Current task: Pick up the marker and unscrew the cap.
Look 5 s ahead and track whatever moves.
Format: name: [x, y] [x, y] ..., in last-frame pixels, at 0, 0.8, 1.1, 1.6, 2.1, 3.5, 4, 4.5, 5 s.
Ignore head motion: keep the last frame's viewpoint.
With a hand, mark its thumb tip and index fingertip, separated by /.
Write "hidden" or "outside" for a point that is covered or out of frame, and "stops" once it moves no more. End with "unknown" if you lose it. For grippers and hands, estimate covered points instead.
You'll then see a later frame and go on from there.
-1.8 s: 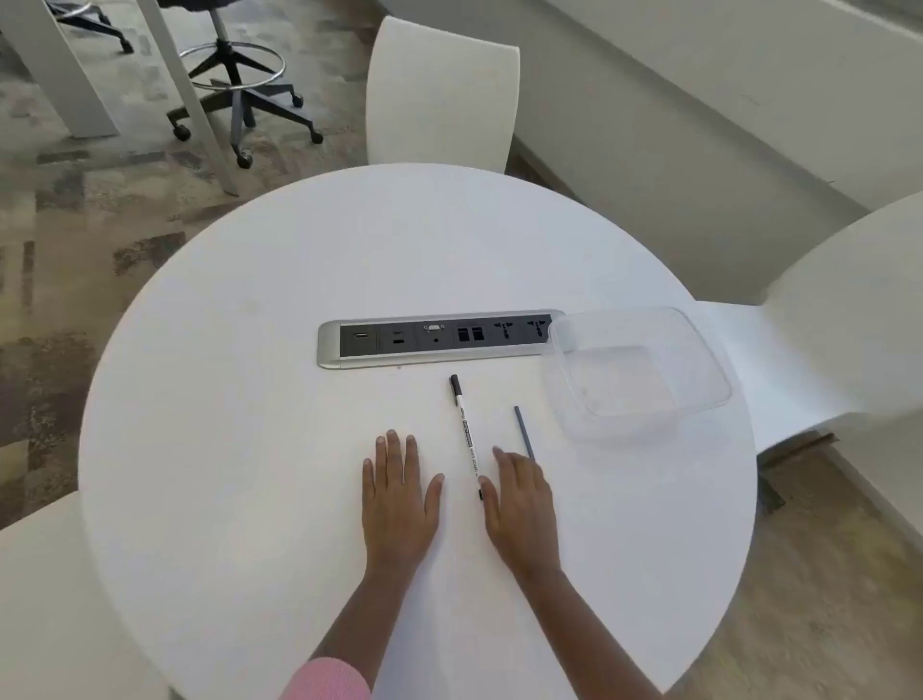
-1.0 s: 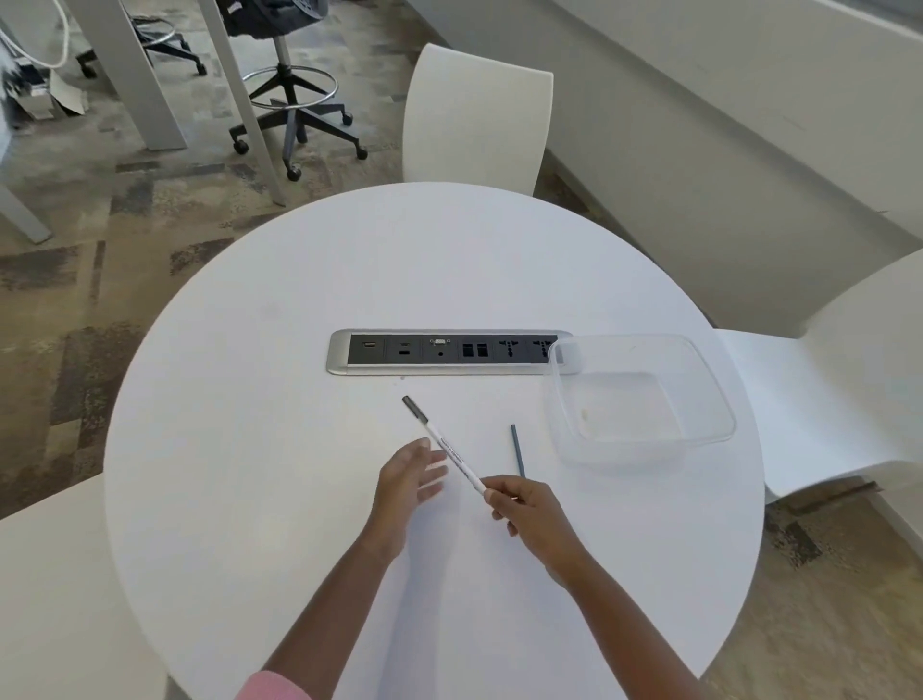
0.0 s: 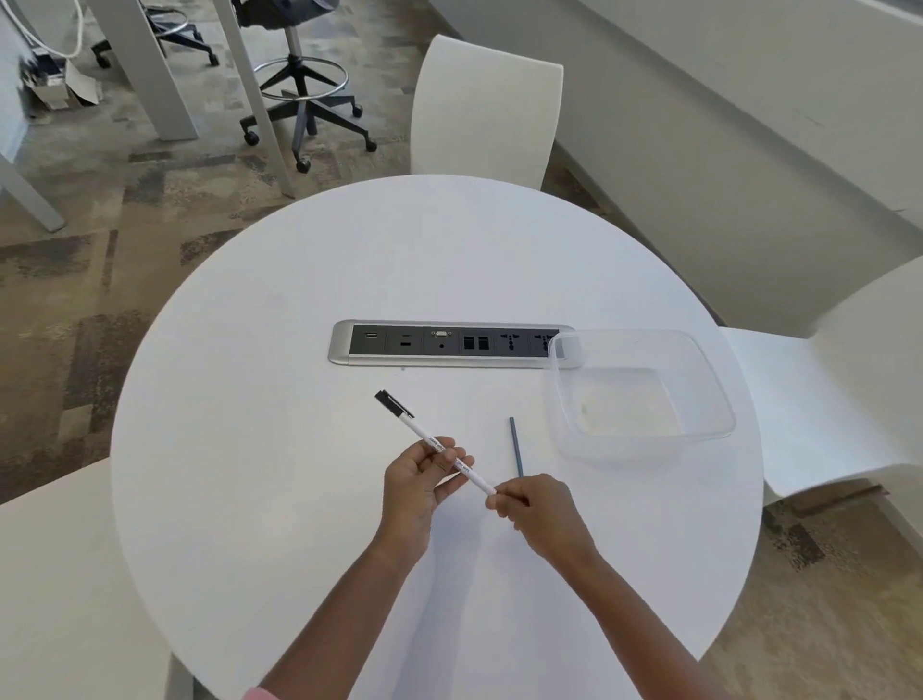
short black marker end plug: [499, 478] [507, 455] [505, 453] [503, 449] [501, 445] hidden hidden [506, 459] [508, 454]
left hand: [454, 451]/[455, 444] [436, 432]/[435, 415] [429, 432]/[436, 421] [433, 437]/[435, 436] [418, 428]/[422, 429] [425, 436]/[427, 439] stops
right hand: [494, 498]/[487, 514] [509, 449]/[501, 455] [512, 443]/[503, 449] [514, 437]/[507, 447] [500, 433]/[497, 443] [508, 458]/[507, 458] [509, 458]/[507, 454] [511, 460]/[509, 452] [527, 471]/[506, 487]

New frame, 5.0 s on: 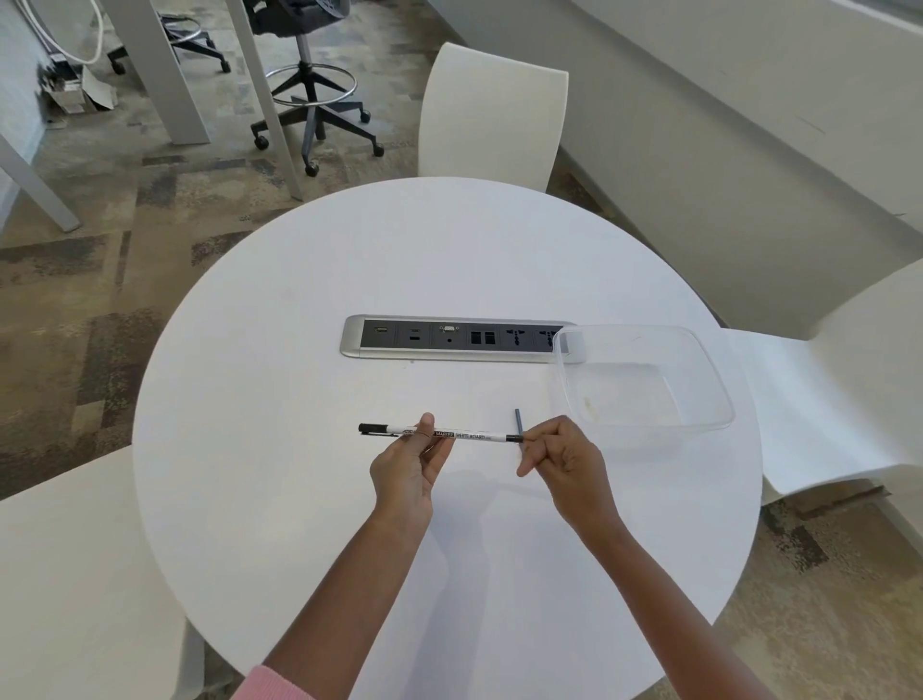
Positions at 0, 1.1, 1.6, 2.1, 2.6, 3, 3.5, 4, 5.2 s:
white marker barrel with black cap: [434, 433] [431, 434] [431, 434] [423, 433] [418, 437] [420, 431] [418, 422] [420, 421] [422, 415]
left hand: [435, 419]/[434, 424] [434, 420]/[431, 424] [434, 417]/[433, 424] [459, 423]/[461, 415] [467, 434]/[466, 422] [470, 436]/[473, 427] stops
right hand: [533, 456]/[513, 467] [507, 440]/[505, 440] [507, 435]/[502, 447] [497, 457]/[495, 446] [495, 455]/[492, 446] [494, 456]/[490, 450] [490, 450]/[490, 456] [486, 444]/[482, 459] [483, 450]/[479, 460]

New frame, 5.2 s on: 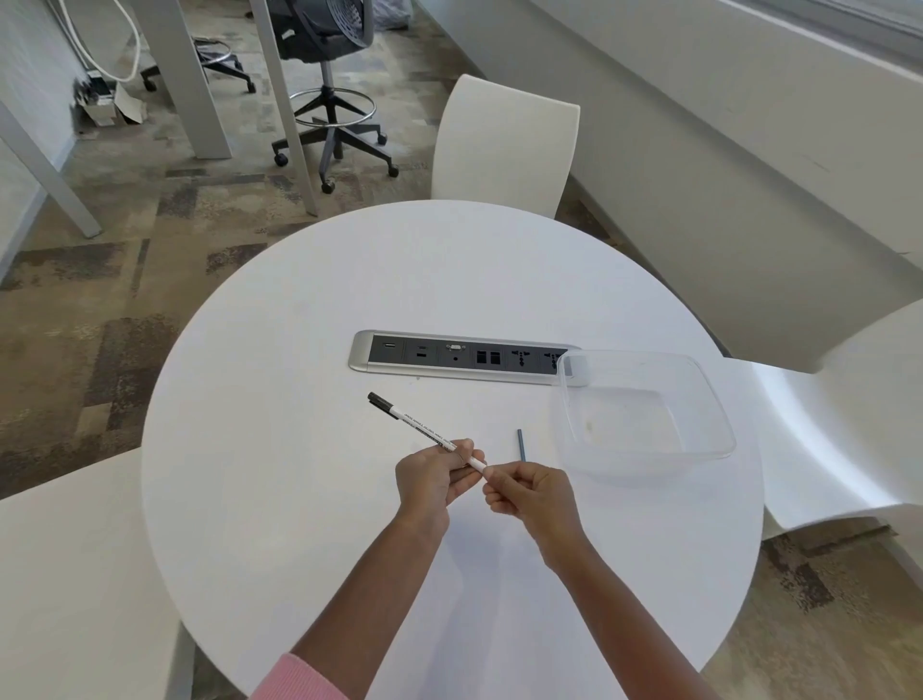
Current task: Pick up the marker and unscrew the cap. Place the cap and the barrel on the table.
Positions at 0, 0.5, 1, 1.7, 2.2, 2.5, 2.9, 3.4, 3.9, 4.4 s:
white marker barrel with black cap: [427, 432] [432, 444] [430, 432] [440, 424] [444, 428] [449, 430] [443, 426] [376, 387] [391, 420] [403, 431]
short black marker end plug: hidden hidden hidden hidden [497, 467] [506, 470] [505, 475] [504, 482] [512, 483] [493, 495]
left hand: [474, 449]/[475, 449] [479, 458]/[478, 459] [475, 446]/[474, 450] [484, 436]/[482, 442] [487, 439]/[483, 447] [494, 443]/[490, 449] [483, 443]/[482, 448] [422, 395]/[418, 401] [433, 426]/[432, 431] [443, 441]/[443, 445]
right hand: [485, 469]/[481, 479] [490, 490]/[490, 478] [485, 472]/[483, 482] [494, 463]/[493, 470] [494, 472]/[498, 476] [504, 473]/[503, 469] [493, 458]/[495, 493] [511, 490]/[517, 516] [516, 485]/[517, 484] [509, 490]/[509, 478]

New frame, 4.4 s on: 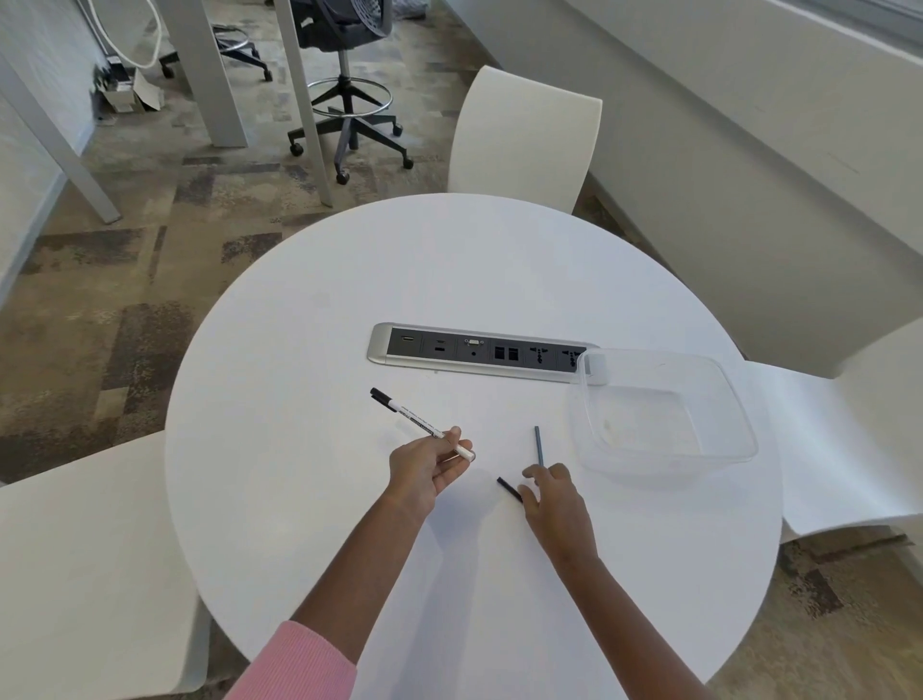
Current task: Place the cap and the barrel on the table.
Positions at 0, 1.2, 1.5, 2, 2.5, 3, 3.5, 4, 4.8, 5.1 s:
white marker barrel with black cap: [424, 424] [513, 470] [511, 473] [532, 456] [519, 454] [520, 460] [541, 460] [527, 458] [532, 460] [534, 463]
short black marker end plug: [511, 491] [439, 536] [435, 518] [425, 475] stops
left hand: [464, 436]/[464, 439] [455, 571]/[439, 507] [442, 547]/[440, 500] [430, 496]/[434, 452] [436, 497]/[429, 445] [440, 503]/[403, 447] [429, 491]/[403, 467] stops
right hand: [526, 487]/[526, 475] [502, 469]/[505, 486] [502, 473]/[504, 489] [519, 457]/[514, 459] [513, 460]/[507, 454] [514, 469]/[507, 464] [529, 469]/[520, 462] [517, 460]/[507, 459] [517, 459]/[510, 457] [520, 466]/[505, 473]

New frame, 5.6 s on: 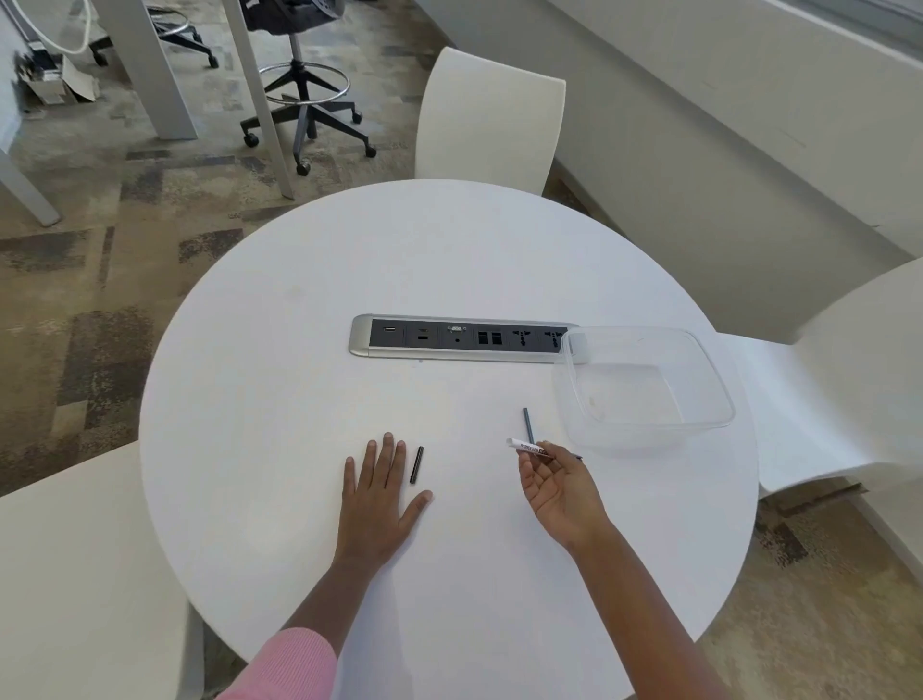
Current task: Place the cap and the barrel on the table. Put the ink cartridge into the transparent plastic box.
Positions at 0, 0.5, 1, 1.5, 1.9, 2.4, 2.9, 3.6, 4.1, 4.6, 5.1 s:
white marker barrel with black cap: [542, 452] [530, 421] [510, 428] [544, 421] [513, 436] [500, 451] stops
black ink cartridge: hidden hidden [469, 446] [455, 467] [455, 467] [455, 467] [455, 467] [457, 472] [588, 390] [625, 391] [618, 398]
left hand: [421, 481]/[394, 457] [422, 481]/[395, 458] [421, 481]/[394, 458] [421, 480]/[395, 457] [421, 480]/[395, 456] [420, 481]/[395, 454] [420, 479]/[396, 453] [418, 478]/[392, 448] [463, 455]/[434, 420] [486, 465]/[469, 445] [484, 466]/[468, 441]
right hand: [538, 444]/[540, 447] [519, 418]/[509, 423] [503, 429]/[496, 433] [538, 414]/[519, 425] [507, 435]/[516, 438] [501, 444]/[507, 441] [482, 446]/[485, 432] [462, 482]/[468, 483] [596, 397]/[598, 392] [644, 388]/[640, 390] [633, 394]/[628, 392]

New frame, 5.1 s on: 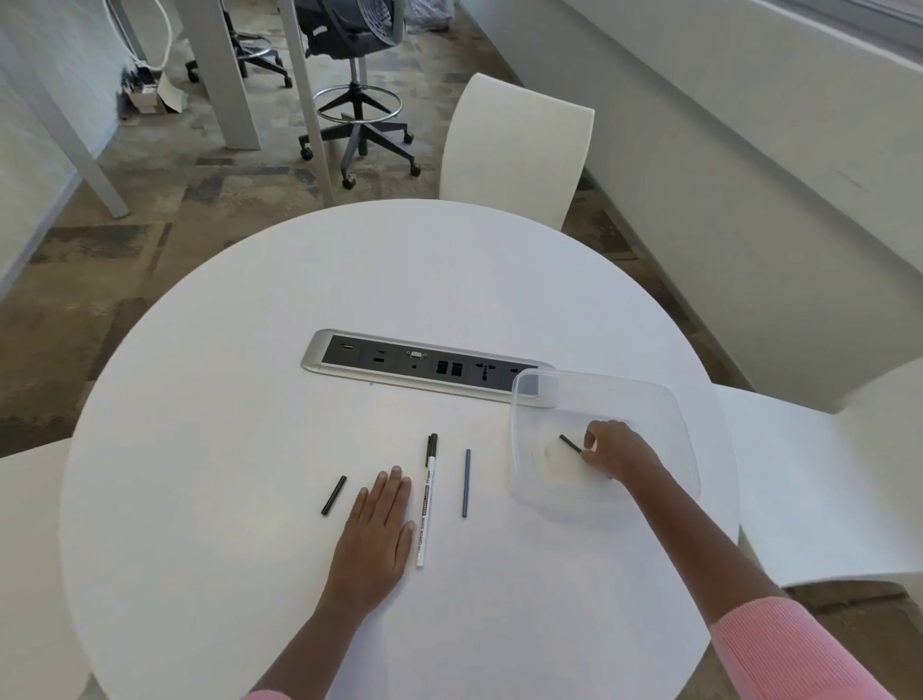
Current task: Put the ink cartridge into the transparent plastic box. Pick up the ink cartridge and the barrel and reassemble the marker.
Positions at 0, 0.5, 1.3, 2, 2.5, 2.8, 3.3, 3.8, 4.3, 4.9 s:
white marker barrel with black cap: [427, 499] [427, 499] [416, 492] [349, 456] [332, 454] [336, 456] [339, 463] [344, 466] [299, 436] [268, 440]
blue ink cartridge: [466, 483] [466, 483] [466, 483] [466, 483] [453, 484] [435, 459] [420, 456] [400, 458] hidden hidden
left hand: [402, 508]/[398, 477] [402, 508]/[400, 481] [377, 494]/[390, 471] [350, 449]/[352, 454] [340, 448]/[337, 447] [344, 447]/[341, 450] [345, 453]/[347, 457] [353, 458]/[352, 462] [302, 426]/[301, 432] [272, 430]/[269, 434]
right hand: [594, 450]/[592, 448] [511, 421]/[506, 421] [412, 513]/[415, 503] [442, 480]/[437, 478] [461, 504]/[463, 482] [427, 460]/[421, 455] [412, 455]/[405, 450] [386, 466]/[381, 449] [378, 490]/[370, 466] [331, 501]/[342, 476]

